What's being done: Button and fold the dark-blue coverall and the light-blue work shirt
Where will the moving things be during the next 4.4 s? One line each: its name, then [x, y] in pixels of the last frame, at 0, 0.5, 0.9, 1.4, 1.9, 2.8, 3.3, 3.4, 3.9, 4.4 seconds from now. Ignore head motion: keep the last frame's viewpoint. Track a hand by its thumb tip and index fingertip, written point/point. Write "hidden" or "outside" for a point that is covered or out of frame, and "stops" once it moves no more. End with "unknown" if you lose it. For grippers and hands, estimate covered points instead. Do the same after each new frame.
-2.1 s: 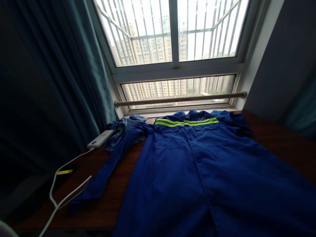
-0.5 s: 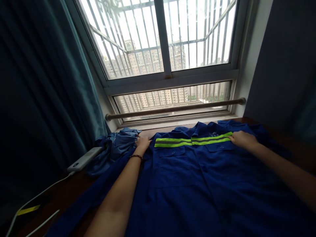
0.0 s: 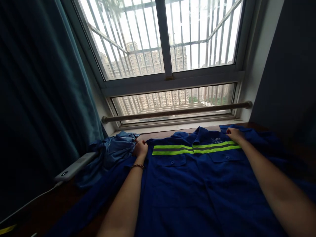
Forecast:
left hand: [147, 143]/[146, 144] [152, 138]/[152, 134] [173, 141]/[173, 139] [168, 134]/[169, 135] [185, 139]/[181, 136] [174, 133]/[175, 133] [175, 139]/[174, 138] [174, 138]/[174, 138] [173, 133]/[172, 131] [189, 139]/[190, 134]
right hand: [228, 133]/[228, 133] [218, 130]/[220, 126] [205, 135]/[209, 132] [207, 136]/[207, 131] [190, 142]/[188, 139] [189, 148]/[183, 145] [203, 133]/[201, 130] [210, 134]/[209, 128] [218, 130]/[217, 128] [197, 140]/[196, 133]

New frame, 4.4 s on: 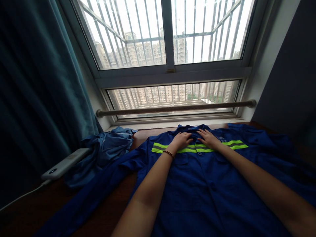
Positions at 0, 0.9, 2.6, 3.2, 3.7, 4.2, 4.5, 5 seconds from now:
left hand: [191, 137]/[191, 132] [188, 133]/[179, 123] unknown
right hand: [199, 138]/[198, 131] [203, 135]/[204, 130] [211, 129]/[211, 123] [200, 126]/[204, 124] [202, 121]/[204, 122] [196, 126]/[196, 125] [187, 131]/[187, 128] [179, 133]/[178, 130]

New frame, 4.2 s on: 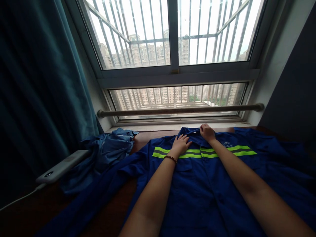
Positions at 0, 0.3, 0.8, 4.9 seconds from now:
dark-blue coverall: [210, 184] [210, 184] [210, 185] [223, 217]
left hand: [192, 142]/[191, 138] [187, 137]/[177, 131] [180, 136]/[180, 135] [173, 156]/[171, 153]
right hand: [200, 129]/[200, 129] [190, 135]/[190, 131] [182, 137]/[181, 134] unknown

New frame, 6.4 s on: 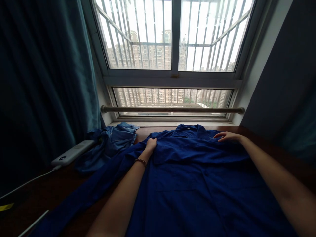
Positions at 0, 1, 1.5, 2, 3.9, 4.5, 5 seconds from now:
dark-blue coverall: [200, 179] [201, 179] [198, 175] [197, 175] [195, 183] stops
right hand: [220, 143]/[215, 140] [236, 141]/[234, 141] [223, 134]/[221, 134] unknown

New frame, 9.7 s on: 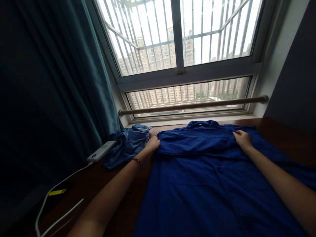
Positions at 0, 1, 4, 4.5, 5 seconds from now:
dark-blue coverall: [212, 178] [209, 178] [209, 170] [202, 160] [211, 185]
left hand: [161, 142]/[159, 142] [156, 131]/[156, 132] [155, 110]/[154, 108] unknown
right hand: [233, 132]/[234, 133] [232, 133]/[231, 134] [255, 106]/[253, 105] [248, 89]/[246, 91] [268, 111]/[266, 114]

